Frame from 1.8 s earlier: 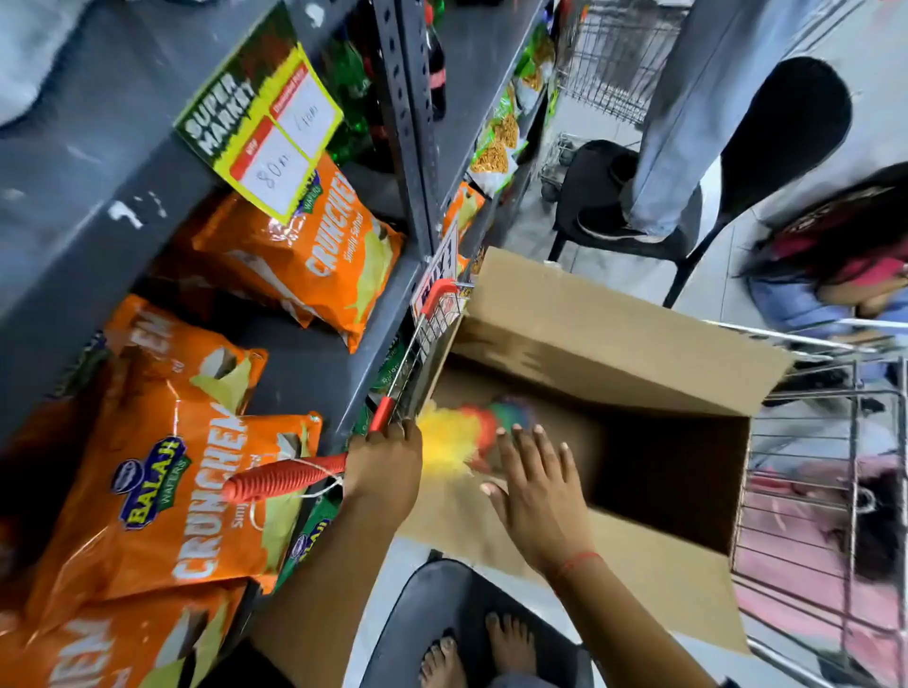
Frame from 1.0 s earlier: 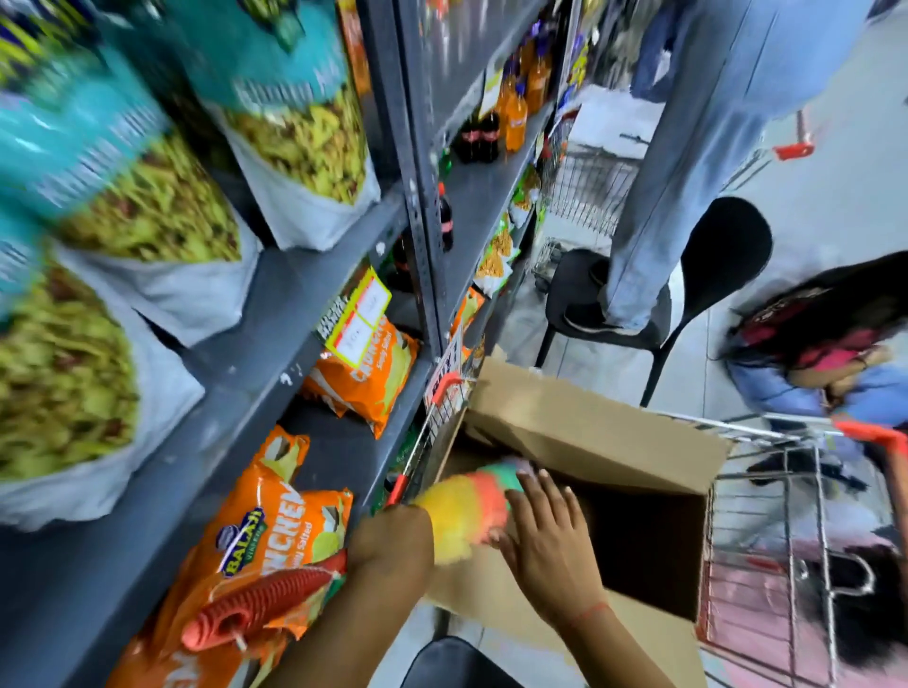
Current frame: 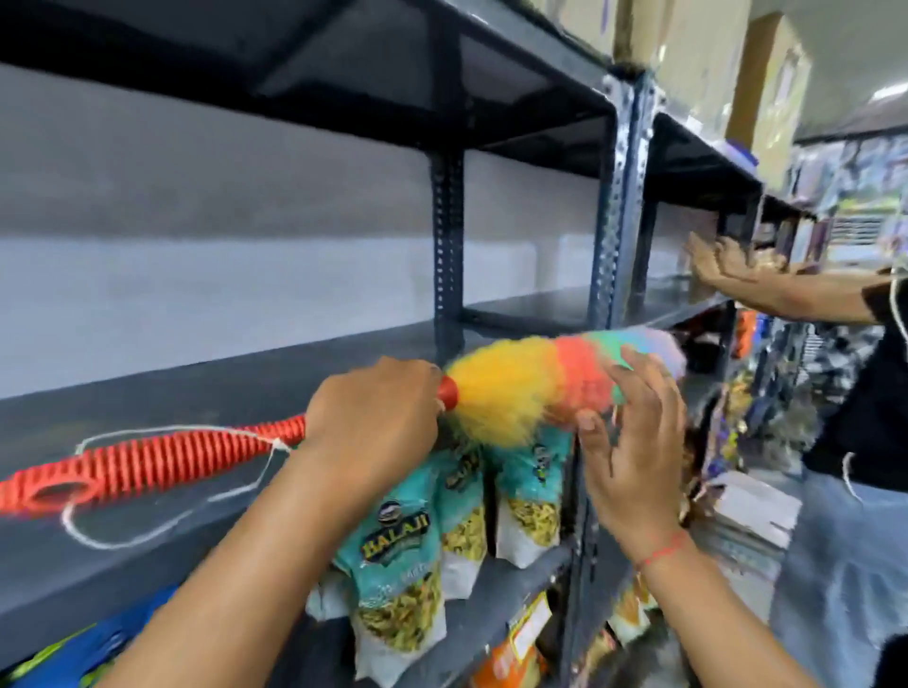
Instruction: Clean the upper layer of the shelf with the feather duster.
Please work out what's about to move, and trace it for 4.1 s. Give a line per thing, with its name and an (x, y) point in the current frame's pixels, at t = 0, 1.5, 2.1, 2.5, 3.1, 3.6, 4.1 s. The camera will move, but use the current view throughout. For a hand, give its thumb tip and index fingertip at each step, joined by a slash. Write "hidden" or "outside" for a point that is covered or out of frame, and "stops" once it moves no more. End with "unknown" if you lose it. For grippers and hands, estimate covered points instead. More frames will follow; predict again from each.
rainbow feather duster with red handle: (497, 390) (227, 362) (311, 355) (347, 336) (210, 440) outside outside
left hand: (427, 392)/(432, 380) (174, 365)/(143, 405) (251, 373)/(240, 407) (321, 349)/(300, 377) (127, 446)/(49, 494) outside unknown
right hand: (590, 395)/(610, 359) (299, 362)/(355, 305) (305, 367)/(354, 309) (313, 371)/(350, 315) (317, 379)/(357, 310) (160, 387)/(230, 313) outside/(44, 330)

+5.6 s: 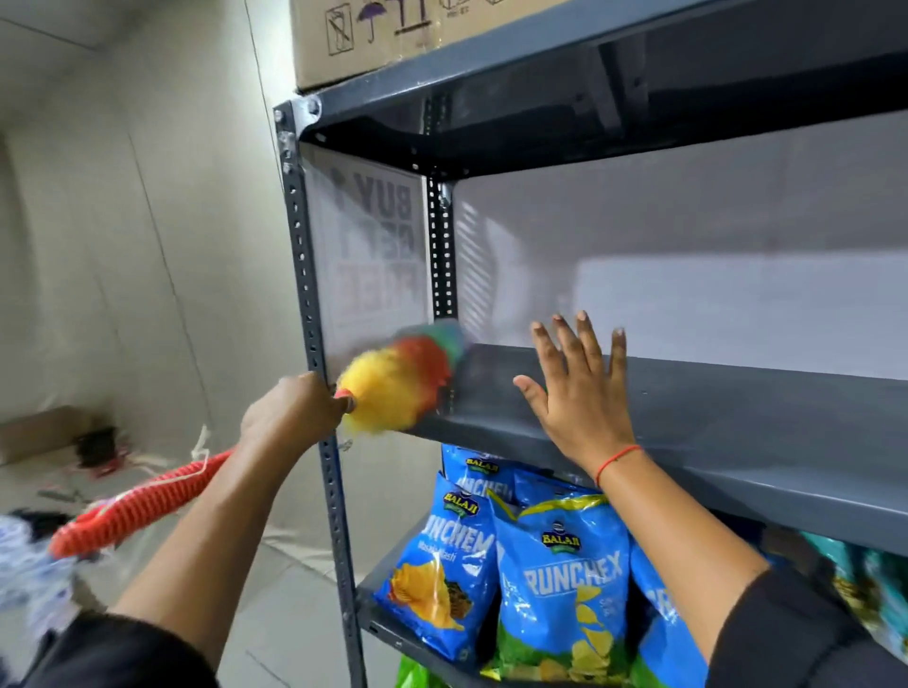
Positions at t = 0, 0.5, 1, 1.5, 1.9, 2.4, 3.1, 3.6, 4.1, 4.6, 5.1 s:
rainbow feather duster with red handle: (376, 389) (394, 398) (375, 387) (416, 380) (484, 405) (625, 406) outside outside outside outside outside
left hand: (351, 393)/(314, 417) (364, 394)/(332, 411) (333, 394)/(294, 432) (388, 378)/(359, 396) (435, 391)/(390, 407) (583, 401)/(541, 413) (853, 421)/(792, 420) outside outside outside outside
right hand: (524, 384)/(545, 331) (522, 382)/(547, 339) (523, 382)/(547, 336) (542, 385)/(570, 338) (612, 375)/(629, 341) (754, 384)/(793, 348) outside outside outside outside unknown

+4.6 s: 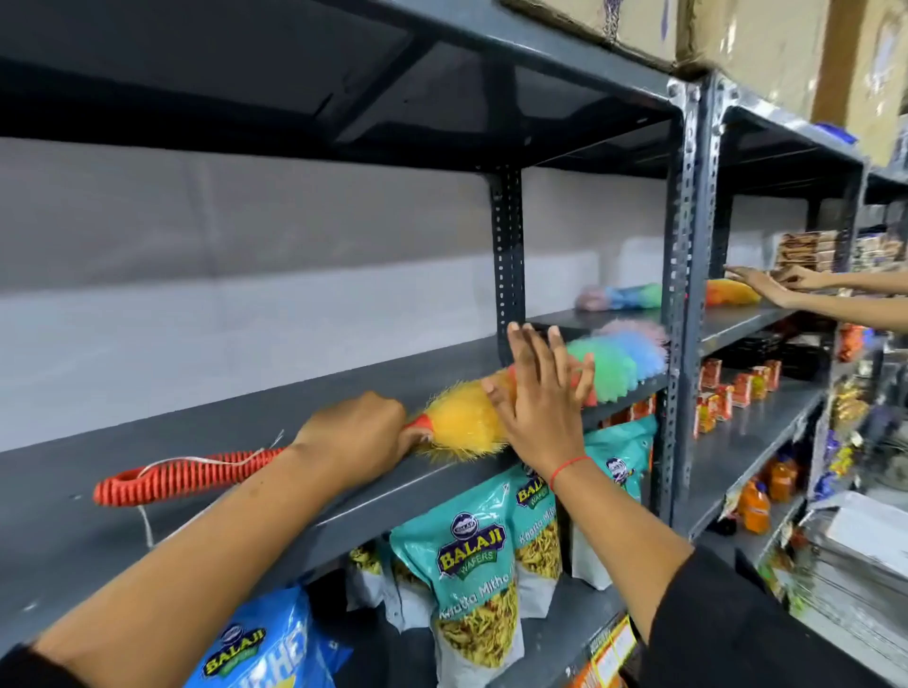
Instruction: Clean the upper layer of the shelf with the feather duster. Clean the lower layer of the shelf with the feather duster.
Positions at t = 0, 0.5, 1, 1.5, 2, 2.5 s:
rainbow feather duster with red handle: (461, 420) (516, 599) outside outside outside outside
left hand: (431, 424)/(387, 432) (484, 562)/(442, 532) outside outside outside outside
right hand: (485, 372)/(513, 318) (599, 435)/(641, 379) (673, 659)/(702, 602) outside outside outside

